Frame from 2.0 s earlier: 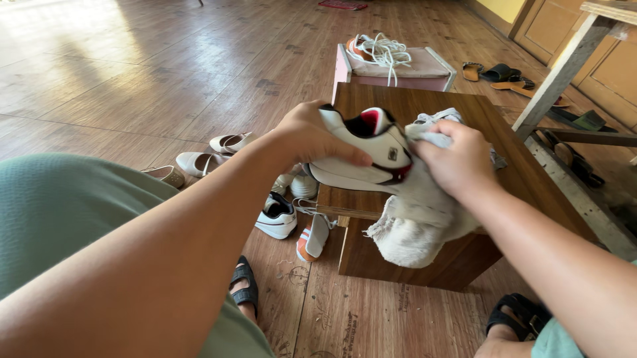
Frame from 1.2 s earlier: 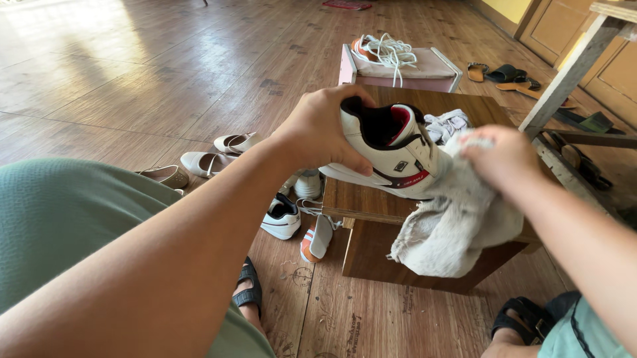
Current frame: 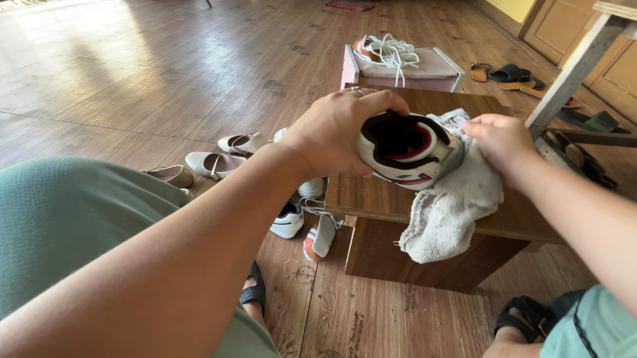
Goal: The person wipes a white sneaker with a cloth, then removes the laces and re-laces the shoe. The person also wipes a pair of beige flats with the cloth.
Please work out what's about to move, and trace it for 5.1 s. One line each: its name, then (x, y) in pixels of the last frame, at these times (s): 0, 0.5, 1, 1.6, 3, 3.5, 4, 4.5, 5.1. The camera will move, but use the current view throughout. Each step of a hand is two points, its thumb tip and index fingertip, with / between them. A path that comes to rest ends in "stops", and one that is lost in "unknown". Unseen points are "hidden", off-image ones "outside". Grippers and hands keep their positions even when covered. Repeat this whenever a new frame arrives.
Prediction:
white sneaker with black and red trim: (408, 151) (412, 156) (407, 148) (404, 146) (384, 155) (384, 156) (375, 143) (357, 146) (342, 154)
off-white cleaning cloth: (453, 199) (461, 208) (462, 211) (440, 216) (443, 217) (446, 214) (453, 208) (417, 209) (374, 205)
left hand: (376, 172)/(405, 110) (380, 171)/(411, 121) (377, 175)/(406, 120) (376, 171)/(394, 113) (366, 175)/(357, 115) (366, 172)/(355, 116) (362, 128)/(333, 121) (357, 118)/(342, 130) (335, 84)/(349, 107)
right hand: (462, 119)/(460, 124) (449, 116)/(447, 120) (427, 111)/(426, 116) (455, 129)/(455, 135) (440, 151)/(438, 147) (442, 155)/(441, 151) (446, 126)/(446, 128) (410, 125)/(413, 119) (343, 104)/(346, 104)

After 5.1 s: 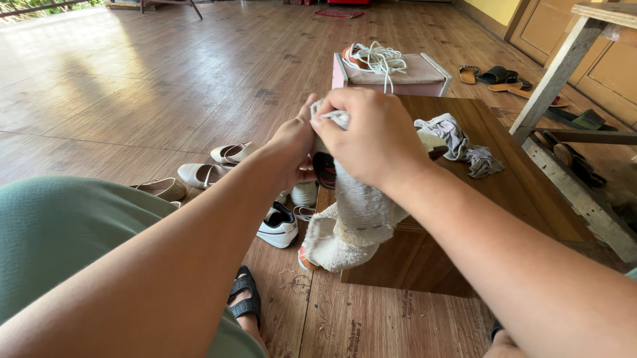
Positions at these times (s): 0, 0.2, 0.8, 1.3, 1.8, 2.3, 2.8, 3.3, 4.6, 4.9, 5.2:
white sneaker with black and red trim: (326, 164) (345, 148) (343, 129) (393, 154) (338, 122) (342, 130) (324, 103) (228, 192) (244, 210) stops
off-white cleaning cloth: (356, 214) (388, 195) (423, 193) (444, 149) (424, 191) (415, 207) (417, 209) (430, 215) (422, 164) (425, 156) (441, 143)
left hand: (315, 97)/(331, 118) (324, 96)/(336, 123) (342, 108)/(349, 109) (350, 18)/(361, 26) (288, 87)/(304, 98) (282, 87)/(305, 100) (282, 44)/(303, 59) (273, 187)/(254, 154) (450, 118)/(426, 88) (445, 66)/(426, 82) (439, 42)/(425, 74)
right hand: (321, 117)/(325, 117) (380, 111)/(379, 113) (352, 104)/(352, 101) (374, 23)/(392, 8) (412, 114)/(421, 117) (434, 145)/(439, 143) (419, 171)/(428, 161) (415, 162)/(424, 156) (474, 94)/(465, 96) (494, 111)/(497, 116) (510, 130)/(522, 127)

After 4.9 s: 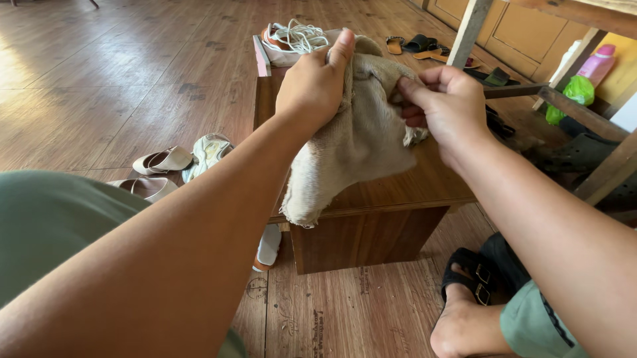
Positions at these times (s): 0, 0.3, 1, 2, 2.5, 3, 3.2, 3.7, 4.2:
off-white cleaning cloth: (348, 134) (364, 119) (396, 118) (370, 136) (195, 119) (173, 130) (265, 96) (470, 105) (434, 156)
beige flat with strap: hidden hidden hidden (425, 121) (377, 85) (264, 189) stops
beige flat with strap: hidden hidden hidden (416, 102) (381, 56) (331, 156) stops
left hand: (349, 37)/(338, 56) (342, 12)/(338, 48) (464, 142)/(446, 105) (408, 101)/(406, 95) (95, 5)/(97, 28) outside/(73, 11) outside/(272, 10) (304, 142)/(293, 128) (275, 133)/(267, 132)
right hand: (405, 81)/(409, 85) (424, 97)/(435, 93) (461, 113)/(456, 116) (445, 119)/(456, 124) (391, 83)/(390, 83) (311, 129)/(327, 126) (307, 25)/(285, 45) (453, 52)/(455, 64) (358, 115)/(358, 93)

